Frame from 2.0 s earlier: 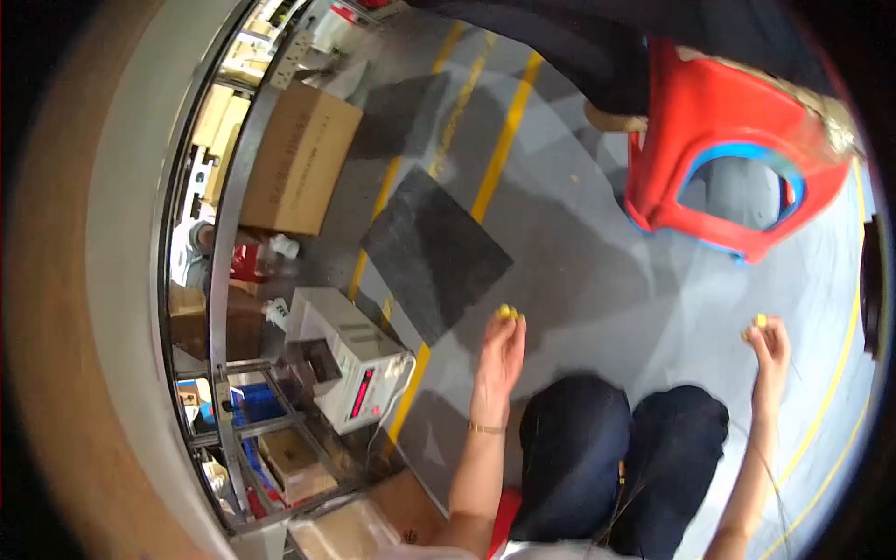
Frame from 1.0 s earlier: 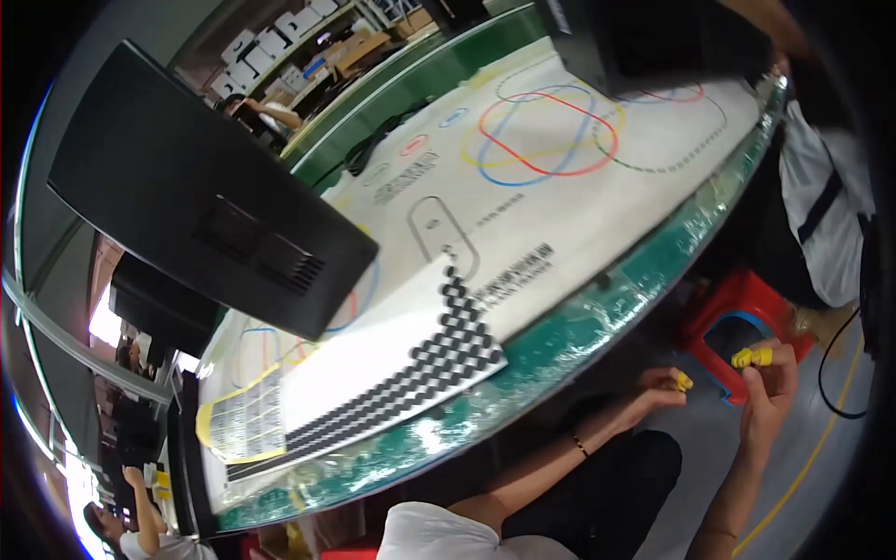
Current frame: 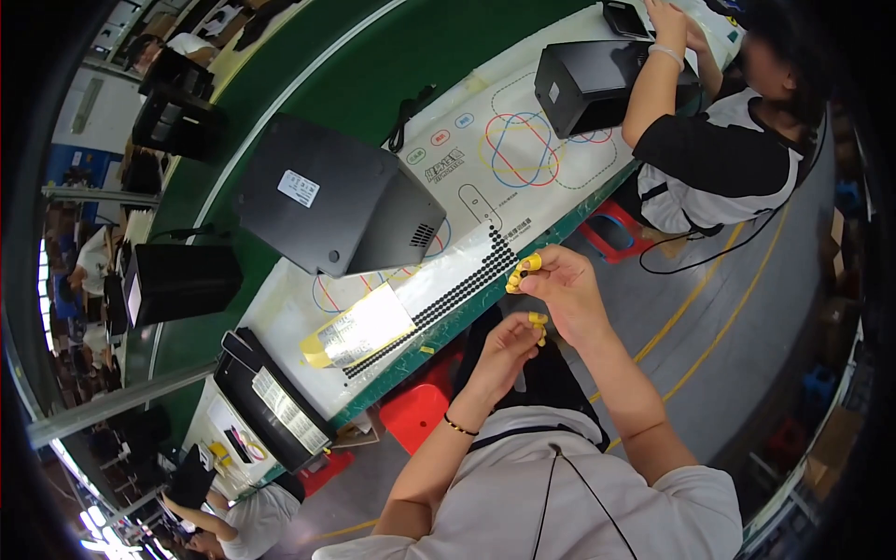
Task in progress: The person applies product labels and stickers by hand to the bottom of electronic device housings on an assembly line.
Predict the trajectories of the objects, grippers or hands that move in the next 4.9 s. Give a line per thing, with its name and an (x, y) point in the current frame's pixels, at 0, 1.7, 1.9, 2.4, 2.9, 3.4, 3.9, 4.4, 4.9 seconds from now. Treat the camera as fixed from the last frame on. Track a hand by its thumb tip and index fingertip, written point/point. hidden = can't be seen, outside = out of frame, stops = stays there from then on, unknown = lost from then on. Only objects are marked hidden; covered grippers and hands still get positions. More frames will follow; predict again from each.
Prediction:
black device housing with power cord: (340, 203) (327, 223) (326, 226) (325, 225) (326, 221) (322, 219) (324, 229) (434, 233) (447, 225)
left hand: (538, 333)/(541, 323) (271, 188)/(262, 176) (279, 185)/(270, 174) (280, 185)/(271, 174) (280, 185)/(271, 174) (303, 187)/(291, 173) (295, 189)/(282, 172) (272, 252)/(257, 238) (357, 254)/(343, 229)
right hand: (522, 284)/(522, 268) (443, 219)/(452, 212) (443, 222)/(451, 213) (443, 222)/(449, 214) (442, 219)/(449, 210) (437, 212)/(424, 194) (403, 236)/(404, 203) (340, 241)/(392, 218) (377, 212)/(370, 193)

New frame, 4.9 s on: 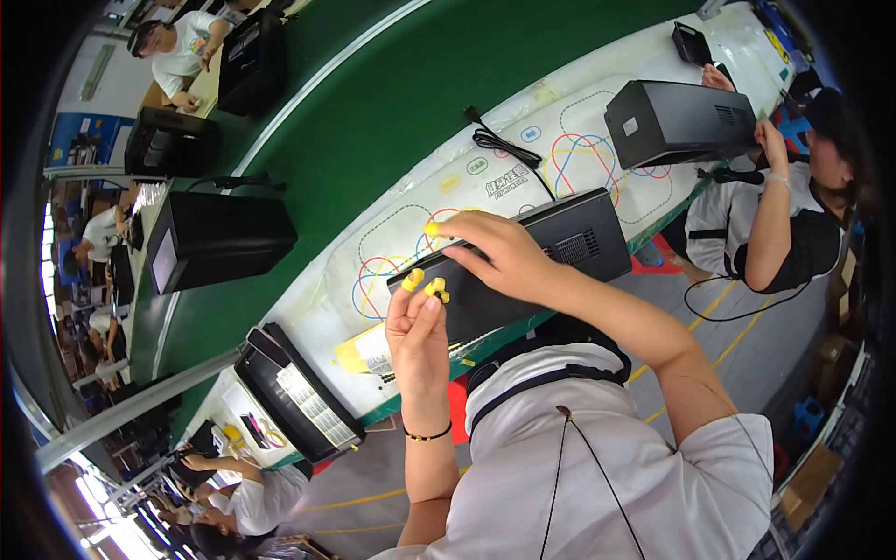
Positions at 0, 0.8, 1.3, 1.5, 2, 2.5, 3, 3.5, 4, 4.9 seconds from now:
left hand: (431, 306)/(413, 274) (500, 295)/(485, 265) (507, 287)/(498, 267) (513, 287)/(501, 263) (493, 288)/(480, 263) (489, 287)/(476, 264) (488, 281)/(475, 259) (376, 302)/(345, 286) (272, 408)/(234, 411) (362, 396)/(344, 408)
right hand: (451, 258)/(445, 236) (517, 297)/(520, 284) (527, 292)/(533, 280) (576, 241)/(585, 233) (605, 209)/(612, 202) (603, 208)/(609, 195) (591, 201)/(594, 188) (643, 231)/(683, 165) unknown

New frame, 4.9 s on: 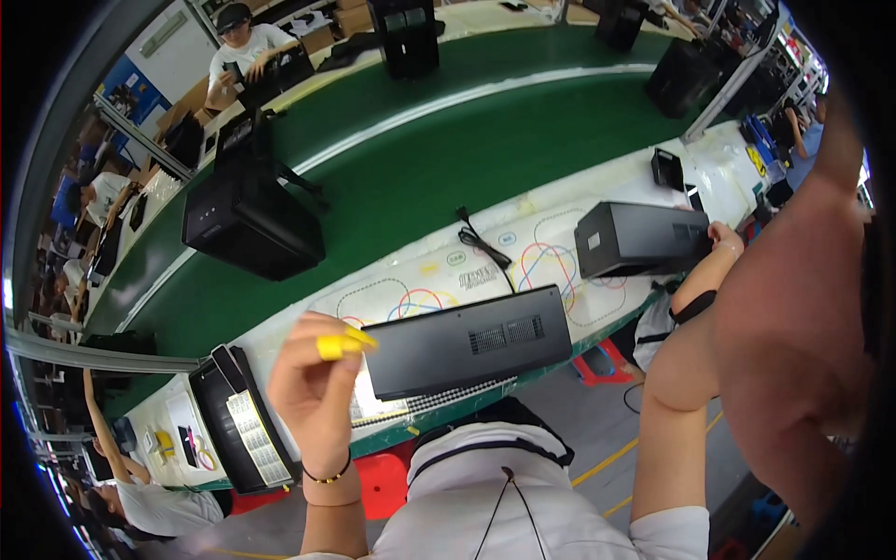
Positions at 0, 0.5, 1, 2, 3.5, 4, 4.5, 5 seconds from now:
black device housing with power cord: (469, 343) (469, 343) (469, 343) (471, 348) (550, 273) stops
black device housing with power cord: (252, 221) (252, 221) (252, 221) (252, 221) (263, 201) (332, 264) (372, 289) (397, 296)
left hand: (359, 355)/(345, 352) outside unknown

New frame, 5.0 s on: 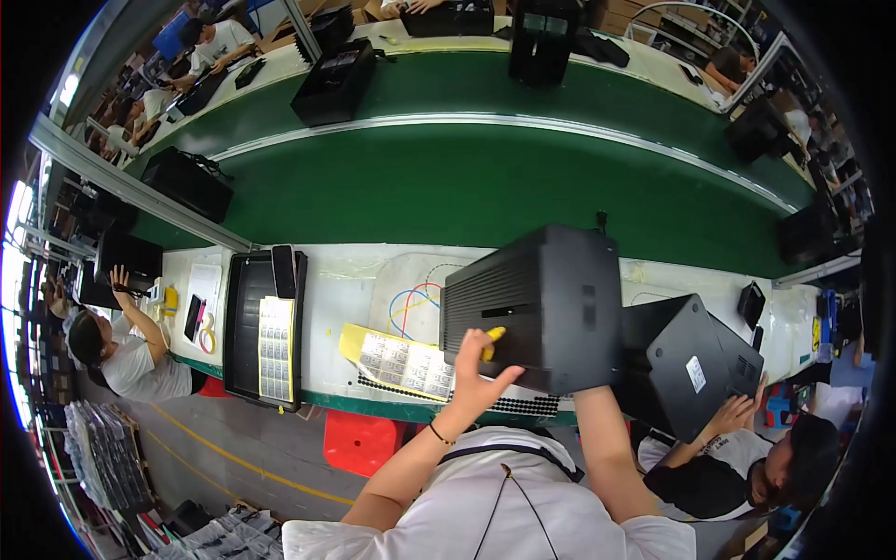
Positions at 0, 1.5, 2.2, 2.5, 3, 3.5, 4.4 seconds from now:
black device housing with power cord: (532, 308) (467, 311) (467, 311) (467, 311) (467, 311) (473, 270) (475, 242)
left hand: (525, 373)/(493, 346) (485, 435)/(474, 393) (503, 431)/(486, 411) (505, 419)/(497, 411) (503, 414)/(506, 410) (513, 308)/(505, 248) (524, 188)/(504, 149)
right hand: (585, 309)/(575, 293) (497, 433)/(500, 432) (511, 429)/(523, 419) (519, 424)/(520, 419) (521, 417)/(523, 410) (563, 343)/(570, 338) (508, 285)/(516, 287)

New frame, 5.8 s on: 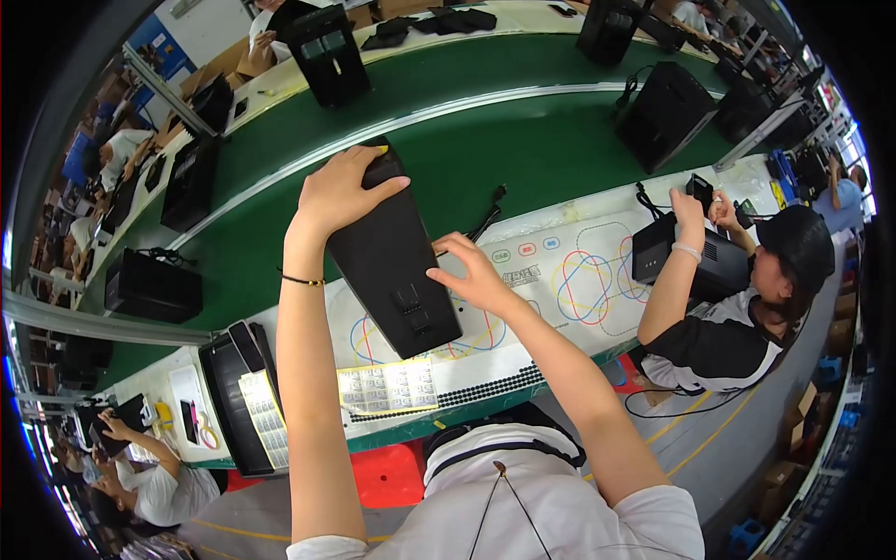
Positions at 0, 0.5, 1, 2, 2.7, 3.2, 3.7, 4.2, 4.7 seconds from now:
black device housing with power cord: (389, 252) (396, 253) (471, 253) (531, 241) (524, 221) (520, 213) stops
small black plastic tray: (699, 193) (699, 193) (699, 193) (699, 193) (690, 199) (690, 203) (682, 217) (677, 215) (676, 205)
left hand: (404, 184)/(377, 153) (424, 225)/(397, 187) (488, 271)/(467, 222) (519, 268)/(499, 243) (542, 235)/(507, 217) (537, 218)/(502, 206) (536, 213)/(500, 205) (539, 206)/(500, 200) (516, 225)/(494, 205)
right hand: (432, 275)/(433, 256) (426, 297)/(432, 261) (467, 301)/(484, 280) (680, 171)/(682, 176) (680, 201)/(679, 203) (680, 210)/(682, 208) (676, 226)/(676, 227) (677, 219)/(677, 219) (678, 190)/(679, 189)

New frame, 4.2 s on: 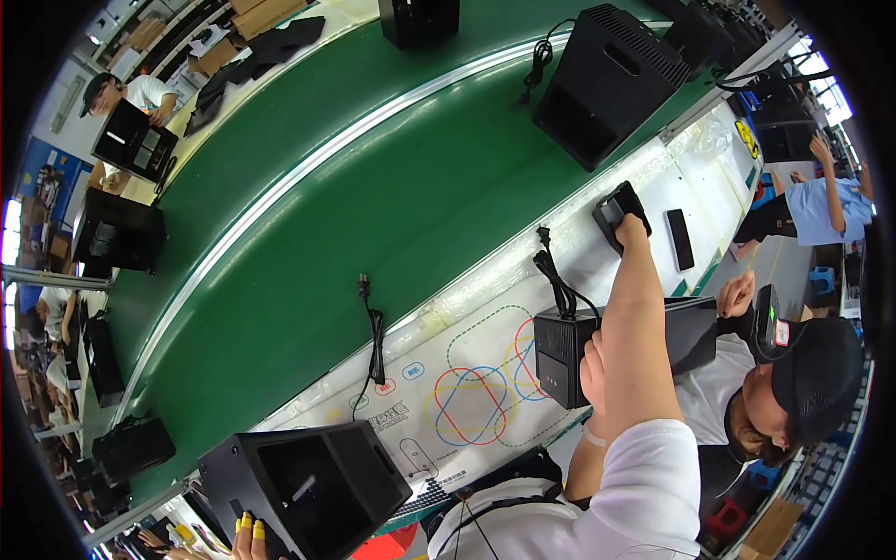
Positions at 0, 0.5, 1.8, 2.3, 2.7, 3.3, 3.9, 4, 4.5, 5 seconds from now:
black device housing with power cord: (304, 487) (295, 509) (288, 522) stops
small black plastic tray: (622, 218) (617, 217) (601, 303) stops
left hand: (282, 559)/(258, 526) (281, 551)/(258, 527) (271, 500)/(232, 467) (264, 496)/(225, 455) (268, 502)/(227, 462) (283, 510)/(240, 488) (270, 504)/(228, 478) (270, 506)/(228, 480) (264, 497)/(221, 471) (264, 495)/(222, 468)
right hand: (622, 230)/(622, 225) (617, 198)/(618, 193) (394, 498)/(399, 493) (403, 495)/(408, 495) (403, 495)/(408, 497) (411, 484)/(415, 469) (407, 487)/(414, 485) stops

